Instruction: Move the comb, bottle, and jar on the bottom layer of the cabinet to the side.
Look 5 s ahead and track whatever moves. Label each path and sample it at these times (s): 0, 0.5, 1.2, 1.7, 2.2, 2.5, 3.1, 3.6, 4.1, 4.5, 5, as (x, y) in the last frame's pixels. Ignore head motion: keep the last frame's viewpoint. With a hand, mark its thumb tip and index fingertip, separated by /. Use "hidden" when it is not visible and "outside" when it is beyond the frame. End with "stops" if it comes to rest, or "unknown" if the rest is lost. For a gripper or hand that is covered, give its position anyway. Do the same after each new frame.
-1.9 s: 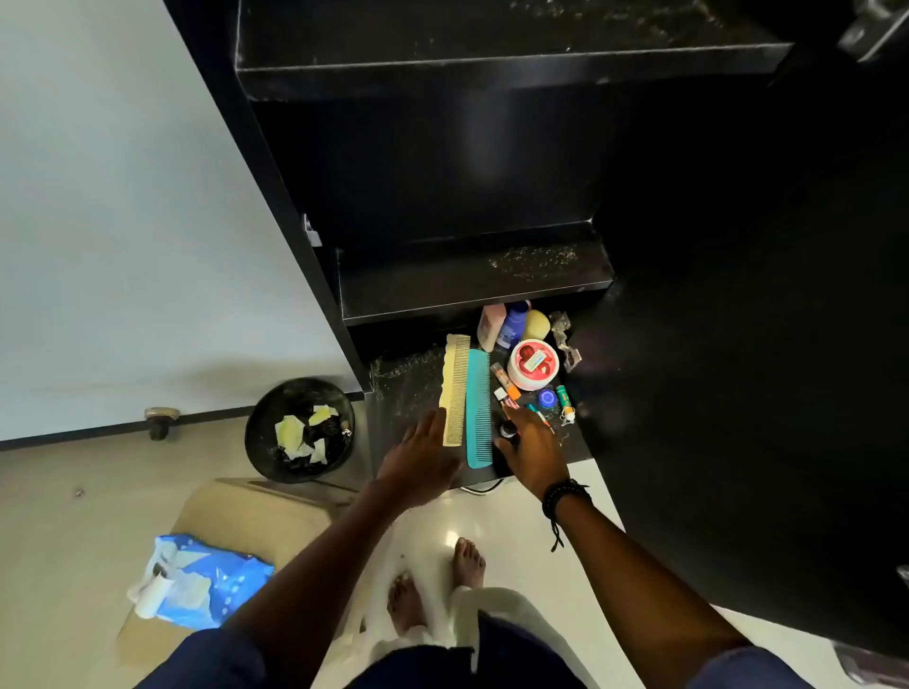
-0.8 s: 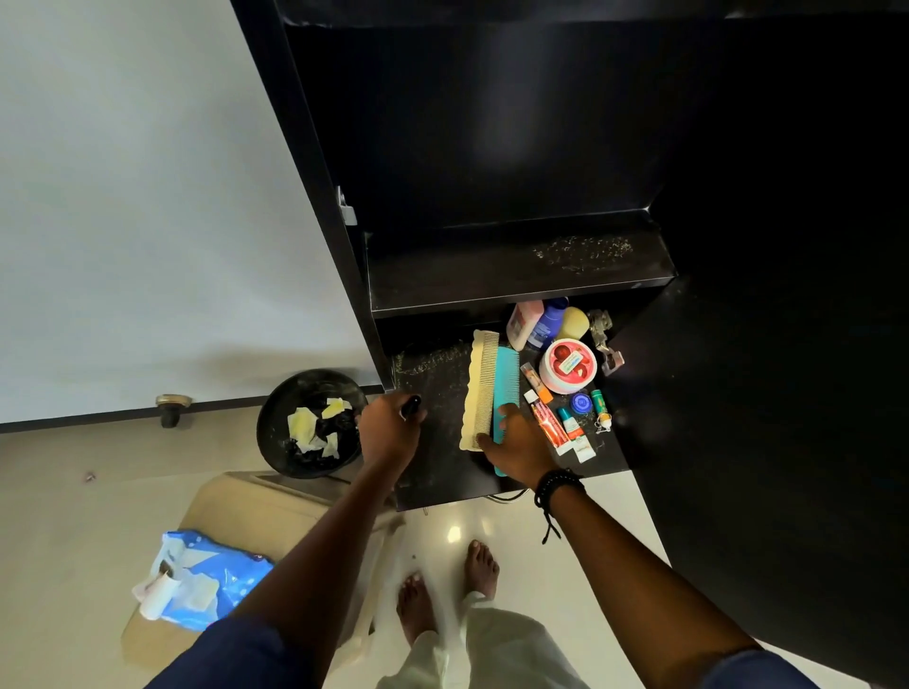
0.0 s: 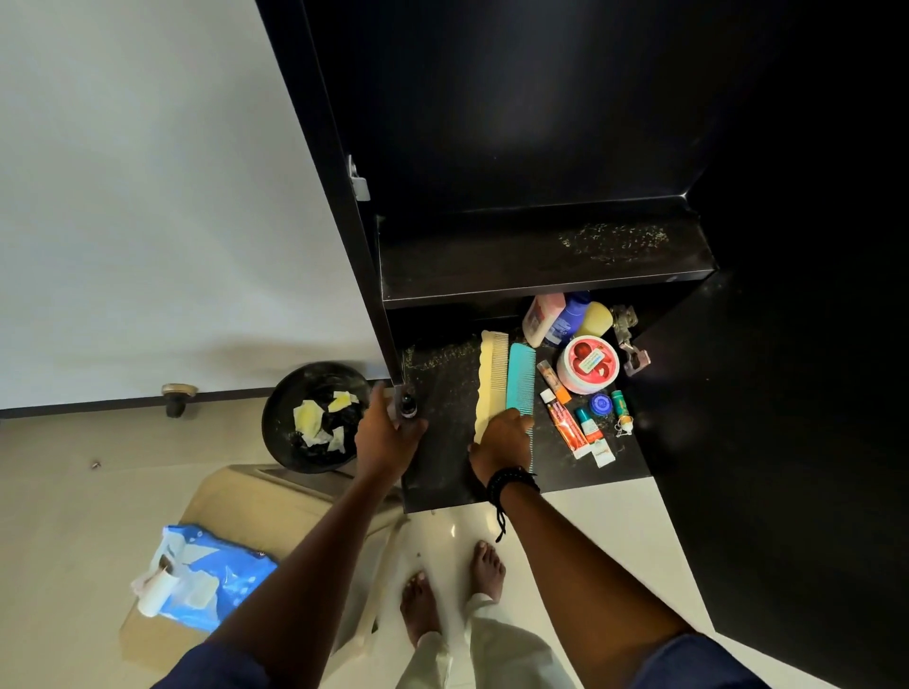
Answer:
cream comb: (491, 384) (432, 426) (435, 432) hidden hidden hidden hidden hidden hidden hidden hidden
teal comb: (521, 386) (521, 386) (477, 423) (423, 438) (428, 424) (441, 394) stops
red tube with white cap: (565, 423) (565, 423) (565, 423) (565, 423) (565, 423) (567, 419) (508, 420) (431, 454) (432, 453) hidden hidden
small white tube with teal cap: (595, 438) (595, 438) (595, 438) (595, 438) (595, 438) (587, 421) (509, 438) (447, 452) (462, 462) stops
left hand: (423, 422)/(384, 388) (420, 478)/(391, 447) (421, 475)/(387, 444) (412, 476)/(396, 447) (465, 460)/(457, 438) (483, 464)/(484, 454) (455, 468)/(456, 461) (419, 467)/(429, 455) (434, 467)/(432, 442) (453, 453)/(447, 411) (456, 433)/(446, 398)
right hand: (477, 442)/(502, 416) (437, 489)/(446, 455) (476, 462)/(481, 460) (445, 465)/(453, 475) (566, 437)/(603, 414) (558, 434)/(607, 417) (499, 442)/(515, 441) (426, 460)/(440, 458) (454, 459)/(471, 436) (552, 368)/(615, 361) (548, 363)/(616, 354)

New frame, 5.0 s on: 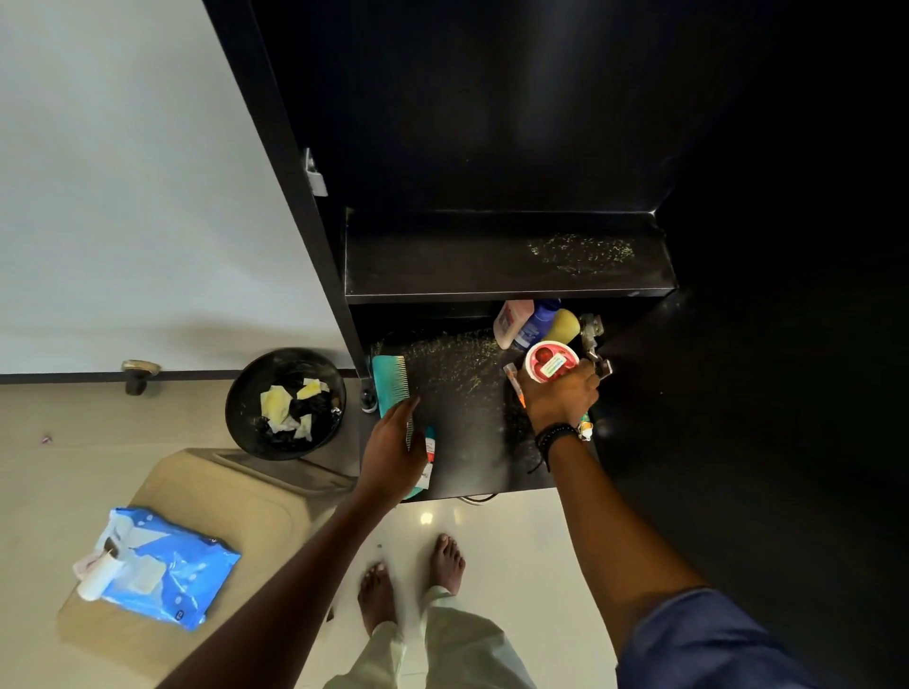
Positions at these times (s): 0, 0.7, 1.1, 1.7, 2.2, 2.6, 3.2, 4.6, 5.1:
round white jar with red lid: (551, 364) (409, 337) stops
pink labelled bottle: (511, 322) (511, 322) (511, 322) (517, 317) (480, 328) (427, 366) (419, 370) stops
blue lotion bottle: (535, 325) (535, 325) (535, 325) (546, 314) (536, 334) (509, 391) (470, 401) (443, 404) (437, 404)
left hand: (417, 430)/(410, 394) (383, 419)/(376, 374) (388, 416)/(381, 371) (403, 419)/(397, 372) (396, 416)/(387, 371) (390, 414)/(378, 370) (395, 409)/(386, 363) (400, 437)/(390, 391) (404, 434)/(391, 384)
right hand: (513, 366)/(580, 361) (385, 356)/(429, 333) (460, 319)/(493, 325) (513, 322)/(520, 331) (472, 335)/(481, 355) (418, 376)/(431, 391) (463, 405)/(502, 390) (425, 412)/(440, 401) (415, 419)/(438, 398)

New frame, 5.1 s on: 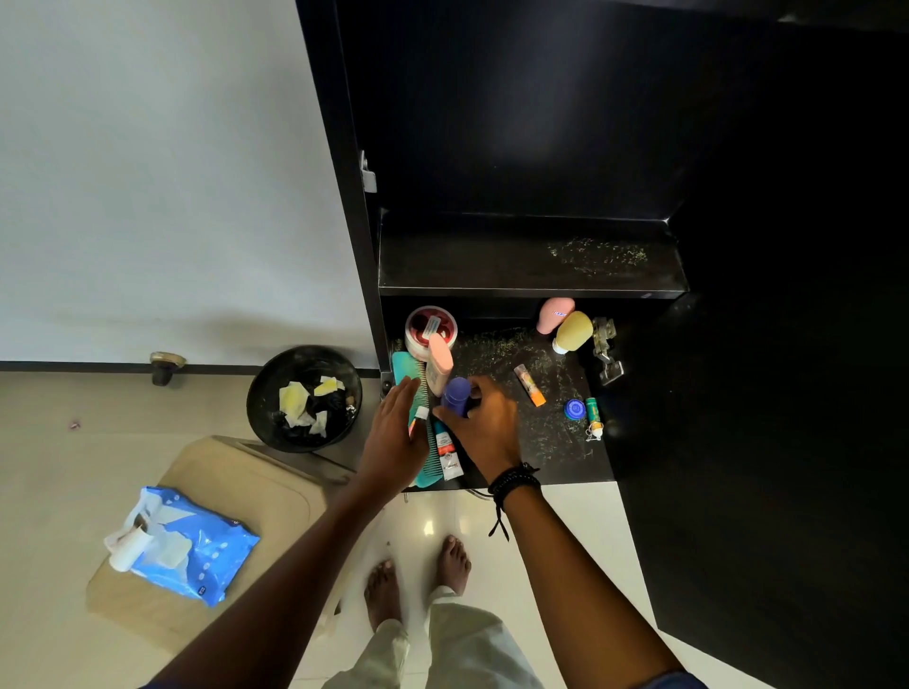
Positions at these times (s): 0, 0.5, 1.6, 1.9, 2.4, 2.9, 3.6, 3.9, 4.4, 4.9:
yellow bottle with white cap: (572, 332) (568, 330) (495, 369) (473, 394) (475, 386) (475, 394) stops
small peach-pink bottle: (554, 314) (554, 314) (488, 333) (465, 355) stops
small tube with orange cap: (530, 385) (530, 385) (530, 385) (530, 385) (530, 385) (530, 385) (530, 385) (528, 380) (498, 437) (464, 446)
left hand: (423, 423)/(413, 376) (435, 378)/(430, 331) (430, 382)/(426, 332) (430, 385)/(435, 333) (431, 389)/(443, 340) (431, 389)/(443, 338) (432, 397)/(442, 342) (427, 409)/(441, 357) (426, 449)/(431, 397) (421, 459)/(421, 409)
right hand: (434, 409)/(456, 391) (543, 347)/(577, 326) (503, 341)/(507, 329) (477, 361)/(473, 357) (471, 378)/(470, 351) (488, 406)/(505, 348) (487, 420)/(490, 383) (525, 401)/(539, 394) (499, 456)/(499, 457) (522, 435)/(547, 425)

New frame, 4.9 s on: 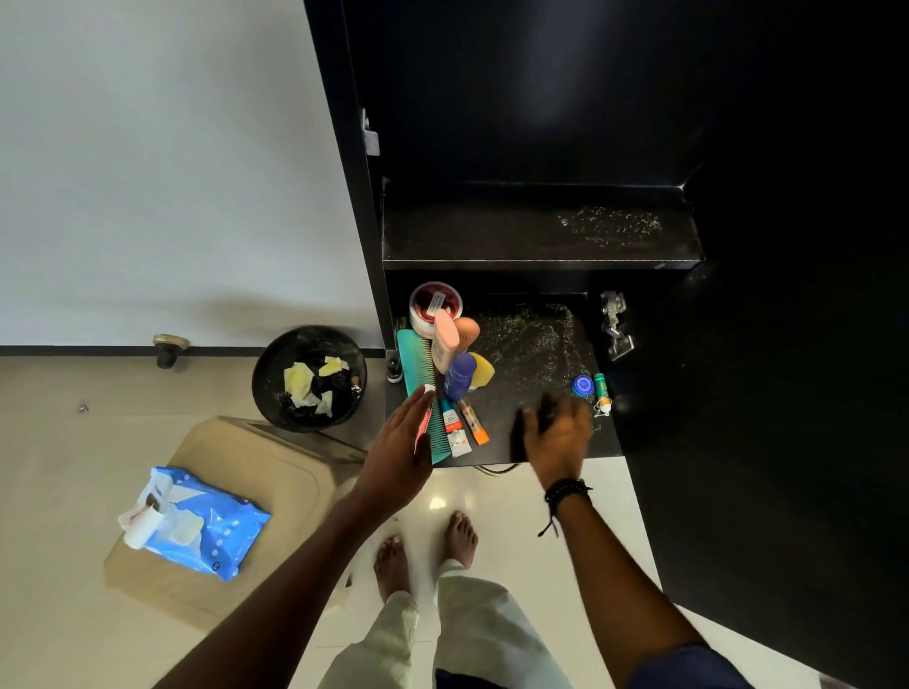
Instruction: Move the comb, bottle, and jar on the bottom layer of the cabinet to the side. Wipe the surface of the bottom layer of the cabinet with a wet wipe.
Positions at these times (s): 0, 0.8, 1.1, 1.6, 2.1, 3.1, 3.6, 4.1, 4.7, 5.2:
tiny blue-lidded jar: (582, 386) (561, 397) (519, 422) (483, 421) stops
green inhaler stick: (602, 391) (554, 410) (533, 419) (498, 413) stops
white wet wipe: hidden hidden hidden hidden hidden hidden hidden (150, 528) (337, 443) (559, 374)
left hand: (429, 436)/(428, 386) (438, 442)/(443, 392) (441, 445)/(446, 399) (428, 459)/(435, 415) (427, 463)/(432, 418) (221, 569)/(207, 545) (198, 561)/(195, 532) (155, 537)/(144, 529) (322, 453)/(322, 432) (445, 404)/(451, 382)
right hand: (530, 412)/(554, 402) (547, 402)/(566, 391) (504, 433)/(520, 417) (481, 423)/(496, 391) (490, 430)/(507, 400) (262, 541)/(248, 500) (264, 551)/(242, 510) (233, 540)/(231, 490) (340, 461)/(336, 433) (567, 383)/(569, 369)

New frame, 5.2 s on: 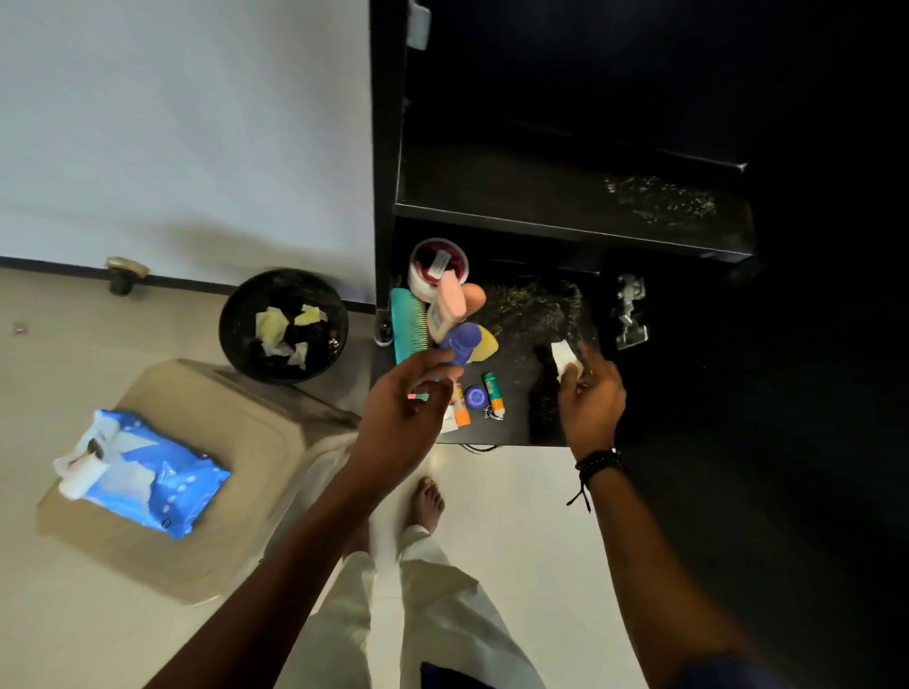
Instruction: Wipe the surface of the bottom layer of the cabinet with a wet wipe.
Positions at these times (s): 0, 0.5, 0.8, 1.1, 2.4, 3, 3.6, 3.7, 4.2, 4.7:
white wet wipe: (565, 358) (570, 341) (543, 288) (572, 323) (559, 299) (571, 331) (592, 356) (563, 350) (560, 377) (523, 379)
left hand: (447, 381)/(456, 357) (499, 373)/(513, 346) (503, 377)/(518, 352) (497, 372)/(512, 349) (497, 377)/(513, 348) (484, 318)/(514, 235) (481, 306)/(518, 222) stops
right hand: (573, 369)/(576, 354) (556, 374)/(567, 345) (525, 326)/(534, 294) (549, 357)/(560, 329) (529, 323)/(535, 299) (545, 348)/(556, 325) (562, 367)/(583, 350) (546, 366)/(560, 344) (537, 401)/(548, 381) (509, 413)/(514, 379)

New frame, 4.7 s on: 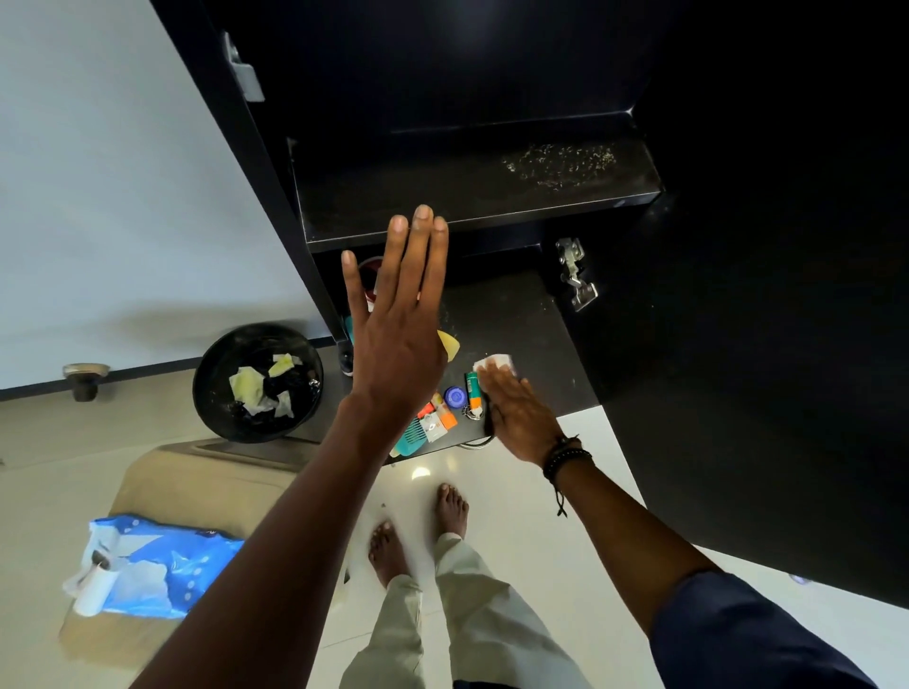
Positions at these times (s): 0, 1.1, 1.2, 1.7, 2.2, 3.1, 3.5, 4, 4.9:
white wet wipe: (494, 367) (478, 341) (544, 329) (525, 301) (483, 313) (539, 318) (524, 354) (514, 363) (532, 399)
left hand: (422, 307)/(429, 223) (407, 320)/(431, 223) (417, 317)/(432, 226) (416, 323)/(431, 226) (413, 329)/(429, 226) (418, 324)/(432, 227) (425, 316)/(431, 227) (428, 313)/(431, 228) (436, 308)/(430, 227)
right hand: (490, 403)/(486, 369) (498, 376)/(486, 334) (535, 370)/(537, 325) (528, 334)/(528, 299) (493, 347)/(481, 304) (524, 350)/(529, 319) (525, 382)/(514, 348) (524, 393)/(510, 360) (516, 441)/(505, 404)

